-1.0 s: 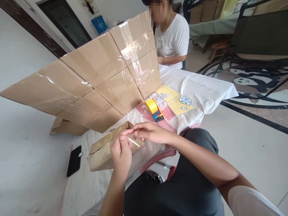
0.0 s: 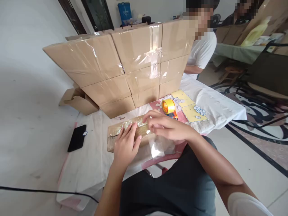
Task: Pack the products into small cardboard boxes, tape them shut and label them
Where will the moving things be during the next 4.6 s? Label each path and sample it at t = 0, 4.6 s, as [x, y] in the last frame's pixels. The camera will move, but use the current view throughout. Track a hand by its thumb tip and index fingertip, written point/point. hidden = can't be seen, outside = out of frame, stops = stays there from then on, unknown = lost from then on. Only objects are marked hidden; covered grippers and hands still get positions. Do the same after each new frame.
small taped cardboard box: [128, 133] [157, 118]
right hand: [151, 129]/[153, 134] [203, 113]/[200, 114]

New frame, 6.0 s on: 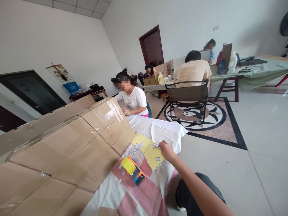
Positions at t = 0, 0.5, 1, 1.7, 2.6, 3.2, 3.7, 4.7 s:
right hand: [161, 146]/[158, 149] [163, 149]/[160, 150] [162, 148]/[163, 149] [167, 152]/[164, 147] [162, 153]/[165, 155] [164, 151]/[165, 154] [164, 153]/[166, 154] [165, 154]/[165, 156]

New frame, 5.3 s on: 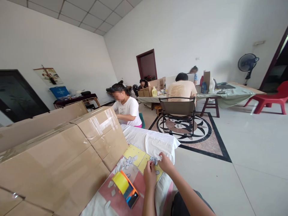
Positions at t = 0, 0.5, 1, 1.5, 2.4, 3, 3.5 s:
small white label sticker: [155, 161] [154, 162] [153, 162] [149, 162] [143, 174] [141, 175] [137, 178]
left hand: [152, 163]/[154, 164] [153, 163]/[155, 165] [151, 162]/[152, 163] [147, 163]/[146, 163] [142, 176]/[143, 178] [138, 170]/[138, 177] [135, 177]/[137, 183]

